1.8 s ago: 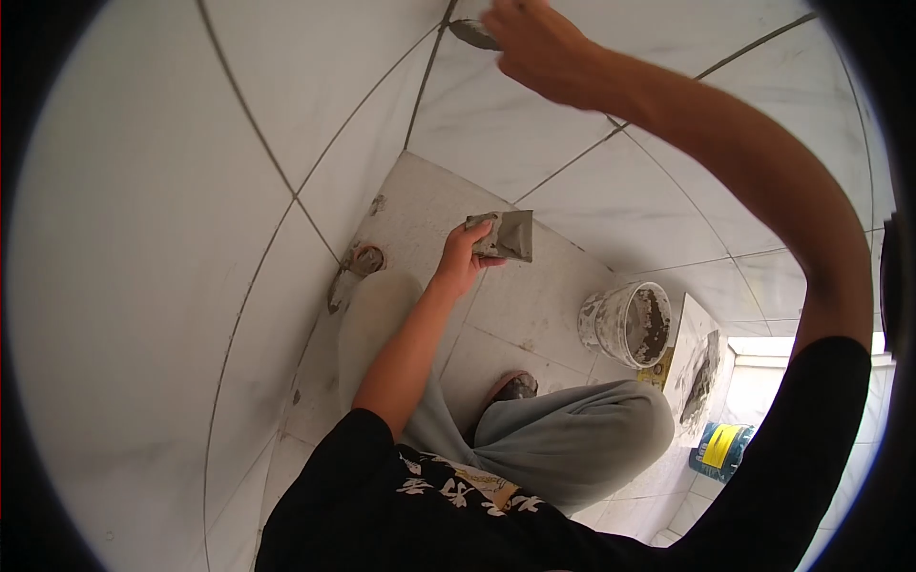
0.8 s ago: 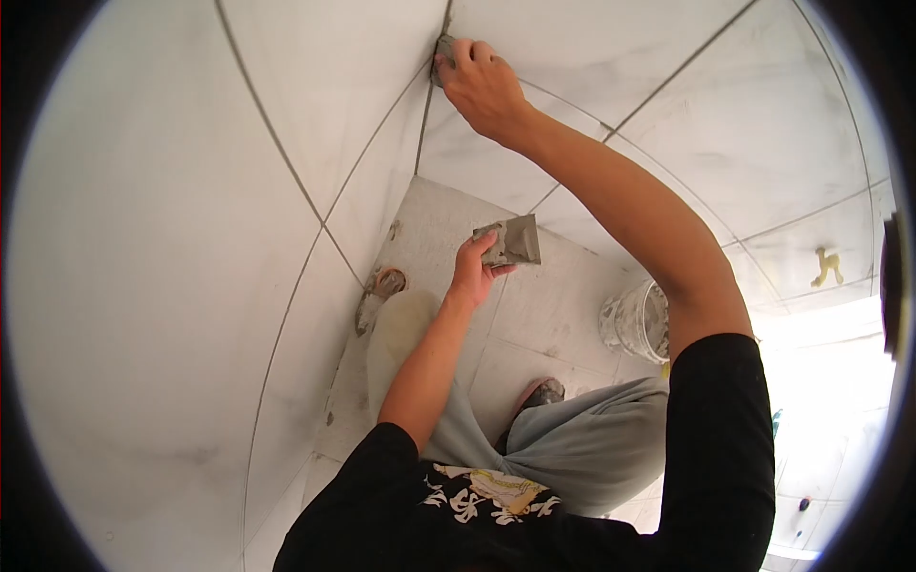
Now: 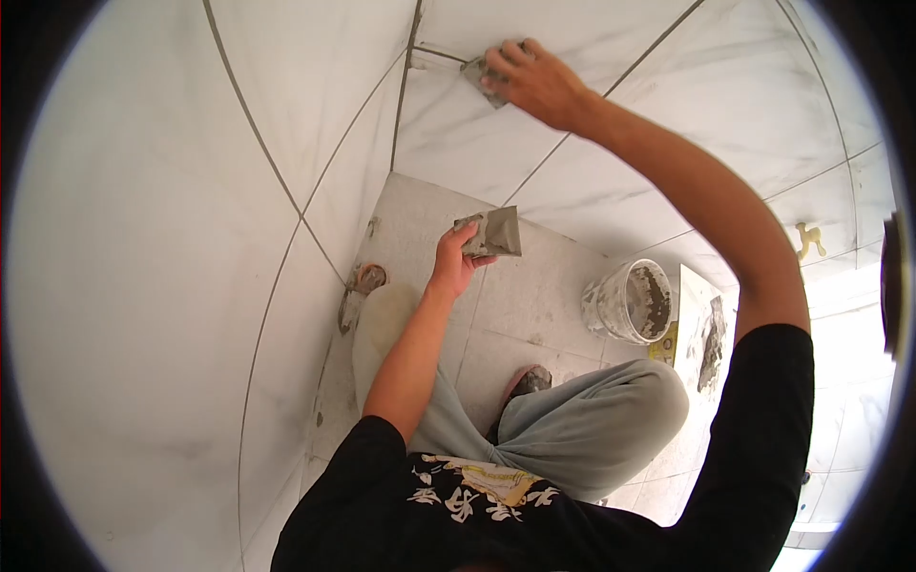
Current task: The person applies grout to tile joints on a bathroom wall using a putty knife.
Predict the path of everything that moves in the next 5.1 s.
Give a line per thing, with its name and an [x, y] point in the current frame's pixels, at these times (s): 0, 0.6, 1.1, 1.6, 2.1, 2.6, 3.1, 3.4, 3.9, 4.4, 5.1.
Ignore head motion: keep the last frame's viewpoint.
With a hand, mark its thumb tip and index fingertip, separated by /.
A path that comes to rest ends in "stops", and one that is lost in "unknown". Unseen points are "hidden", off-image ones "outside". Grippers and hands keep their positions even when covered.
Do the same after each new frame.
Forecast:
grout-smeared dark-grip scraper: [490, 76] [433, 67] [442, 70] [496, 85] [452, 74] [450, 52] [418, 73] [422, 72] [494, 85] [534, 98] [433, 52]
right hand: [525, 87]/[492, 74] [462, 85]/[429, 61] [453, 100]/[445, 71] [519, 109]/[510, 77] [496, 82]/[460, 68] [490, 72]/[469, 55] [446, 102]/[423, 78] [446, 105]/[429, 76] [515, 113]/[510, 87] [561, 118]/[543, 102] [457, 86]/[445, 60]

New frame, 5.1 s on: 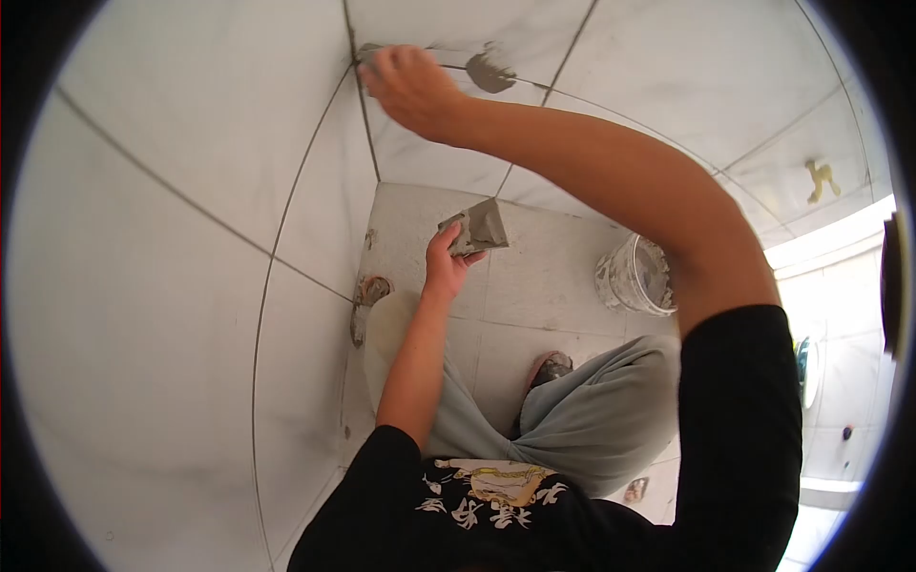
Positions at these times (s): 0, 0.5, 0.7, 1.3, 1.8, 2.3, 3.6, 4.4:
grout-loaded wide scraper: [477, 229] [480, 233] [485, 232] [482, 236] [479, 237] [464, 229] [463, 263] [447, 273]
grout-smeared dark-grip scraper: [369, 64] [546, 87] [524, 100] [374, 75] [581, 106] [588, 221] [577, 112] [538, 95]
left hand: [457, 224]/[468, 220] [457, 226]/[468, 222] [463, 224]/[474, 221] [460, 227]/[472, 223] [457, 231]/[467, 227] [435, 230]/[453, 220] [436, 256]/[449, 251] [422, 268]/[435, 263]
right hand: [403, 91]/[383, 68] [573, 115]/[549, 82] [561, 112]/[529, 92] [422, 103]/[406, 83] [597, 139]/[578, 102] [596, 243]/[581, 197] [571, 133]/[599, 112] [512, 89]/[552, 96]

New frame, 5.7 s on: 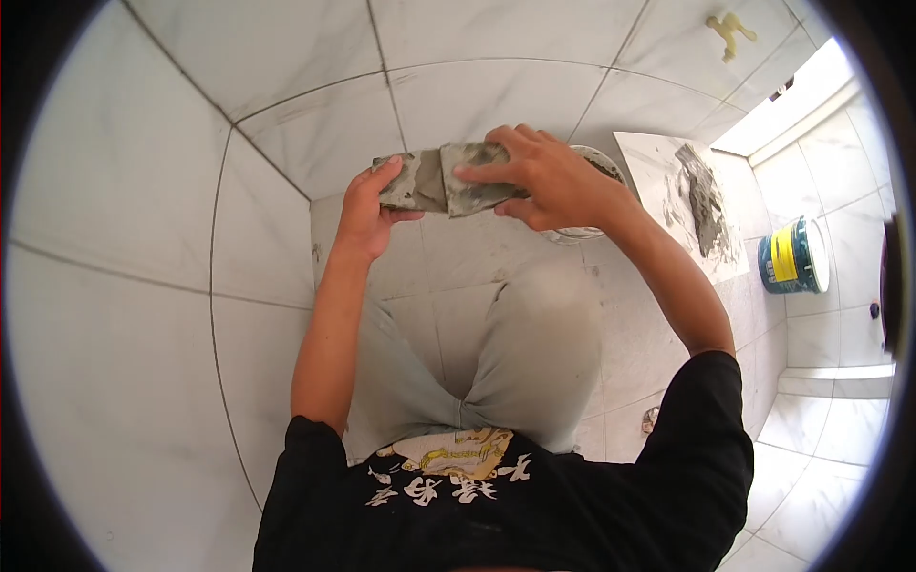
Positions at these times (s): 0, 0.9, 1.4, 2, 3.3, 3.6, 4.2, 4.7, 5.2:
grout-loaded wide scraper: [414, 182] [338, 283] [343, 279] [347, 275] stops
grout-smeared dark-grip scraper: [477, 177] [611, 93] [565, 93] [610, 83] [549, 71] [594, 83] [543, 83] [531, 70] [517, 71]
left hand: [392, 159]/[408, 164] [316, 277]/[334, 267] [321, 275]/[337, 266] [326, 271]/[340, 262] [332, 269]/[346, 262] stops
right hand: [509, 202]/[466, 168] [590, 96]/[614, 97] [543, 102]/[579, 91] [611, 68]/[615, 80] [529, 92]/[562, 72] [579, 81]/[594, 83] [544, 76]/[537, 80] [528, 63]/[528, 69] [492, 94]/[527, 71]

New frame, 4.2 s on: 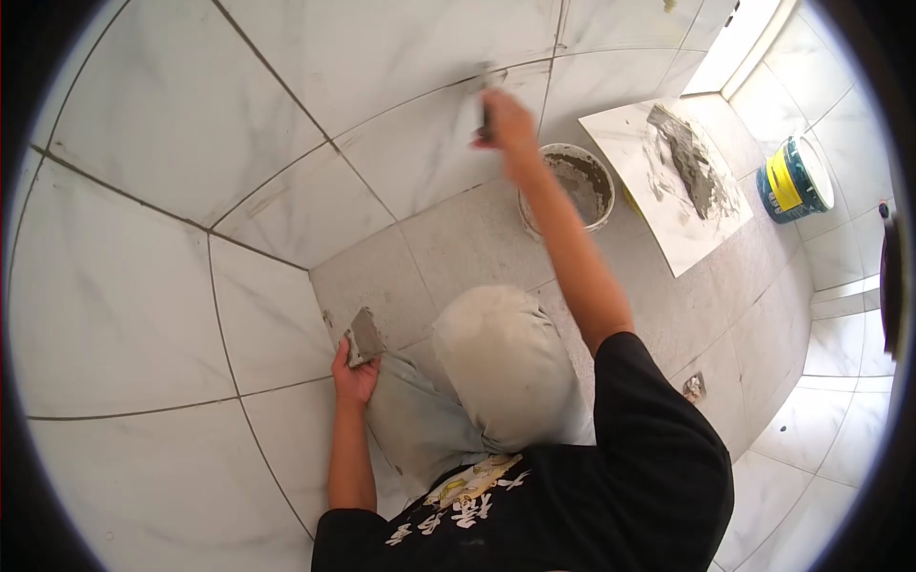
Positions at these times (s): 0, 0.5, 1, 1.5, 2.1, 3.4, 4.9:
grout-loaded wide scraper: [364, 337] [369, 333] [366, 336] [367, 335] [363, 340] [357, 342] [370, 312]
grout-smeared dark-grip scraper: [487, 103] [471, 93] [458, 98] [492, 80] [426, 121] [477, 100] [375, 183]
left hand: [343, 336]/[357, 324] [346, 333]/[360, 322] [342, 337]/[357, 325] [342, 337]/[357, 325] [341, 341]/[355, 328] [335, 352]/[346, 335] [352, 316]/[362, 308]
right hand: [484, 97]/[481, 100] [464, 88]/[468, 91] [441, 129]/[468, 95] [477, 76]/[494, 75] [412, 155]/[433, 116] [445, 107]/[476, 100] [368, 200]/[382, 166]

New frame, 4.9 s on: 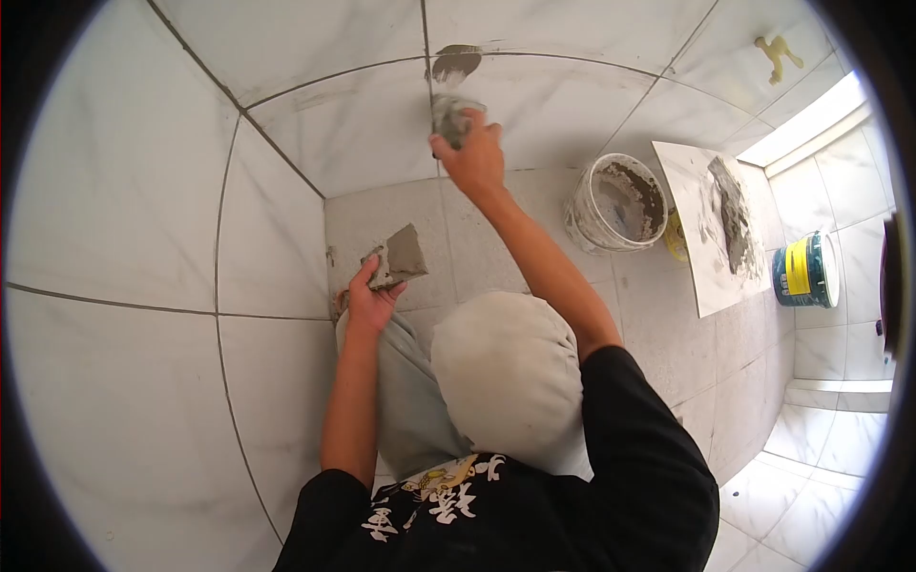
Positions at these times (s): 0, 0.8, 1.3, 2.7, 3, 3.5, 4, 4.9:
grout-loaded wide scraper: [395, 259] [399, 259] [397, 261] [361, 254] [381, 253] [380, 253] [383, 252] [373, 261]
grout-smeared dark-grip scraper: [457, 120] [485, 113] [400, 101] [473, 217] [316, 120] [412, 63] [273, 120] [456, 63]
left hand: [374, 257]/[387, 251] [377, 255]/[390, 250] [374, 257]/[388, 252] [343, 258]/[355, 248] [355, 255]/[368, 248] [354, 257]/[366, 247] [359, 255]/[373, 246] [347, 265]/[357, 255]
right hand: [443, 135]/[471, 106] [476, 126]/[502, 98] [382, 117]/[430, 86] [482, 235]/[472, 205] [345, 148]/[318, 112] [442, 85]/[417, 59] [306, 145]/[278, 117] [478, 112]/[473, 88]

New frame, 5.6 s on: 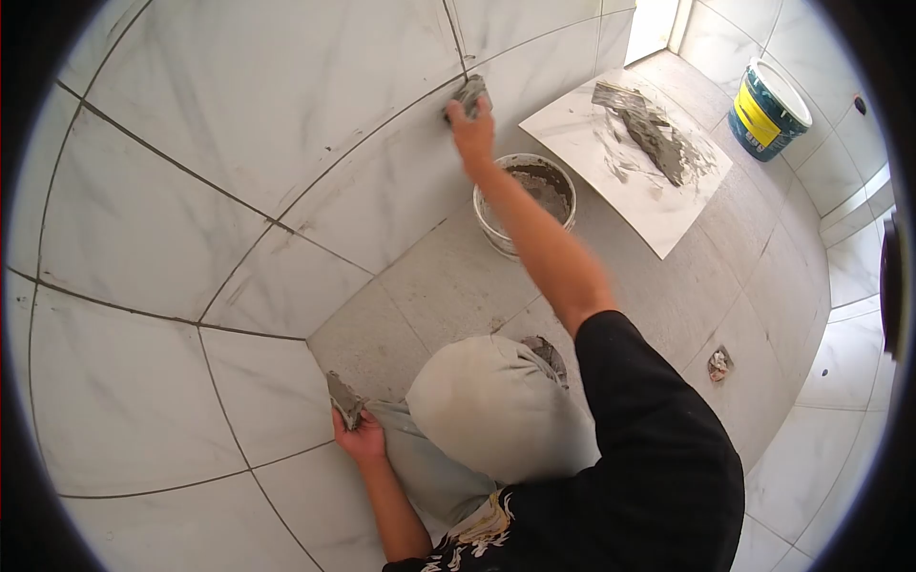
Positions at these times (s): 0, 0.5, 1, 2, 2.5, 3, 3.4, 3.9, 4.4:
grout-loaded wide scraper: [345, 400] [362, 384] [366, 384] [356, 391] [356, 395] [356, 391] [358, 386] stops
grout-smeared dark-grip scraper: [467, 97] [509, 202] [534, 236] [673, 328] [568, 334] [600, 283] [506, 133] [487, 155] [486, 153]
white grout bucket: [525, 203] [525, 203] [521, 212] [648, 312] [675, 282] stops
left hand: [331, 411]/[336, 395] [341, 394]/[347, 381] [343, 391]/[352, 380] [337, 399]/[344, 385] [336, 406]/[342, 392] [335, 401]/[340, 389] [339, 393]/[345, 380] stops
right hand: [452, 108]/[474, 100] [514, 214]/[511, 195] [540, 265]/[550, 222] [674, 360]/[673, 325] [571, 358]/[579, 314] [604, 301]/[604, 269] [504, 146]/[512, 120] [477, 159]/[492, 141] [489, 138]/[479, 150]

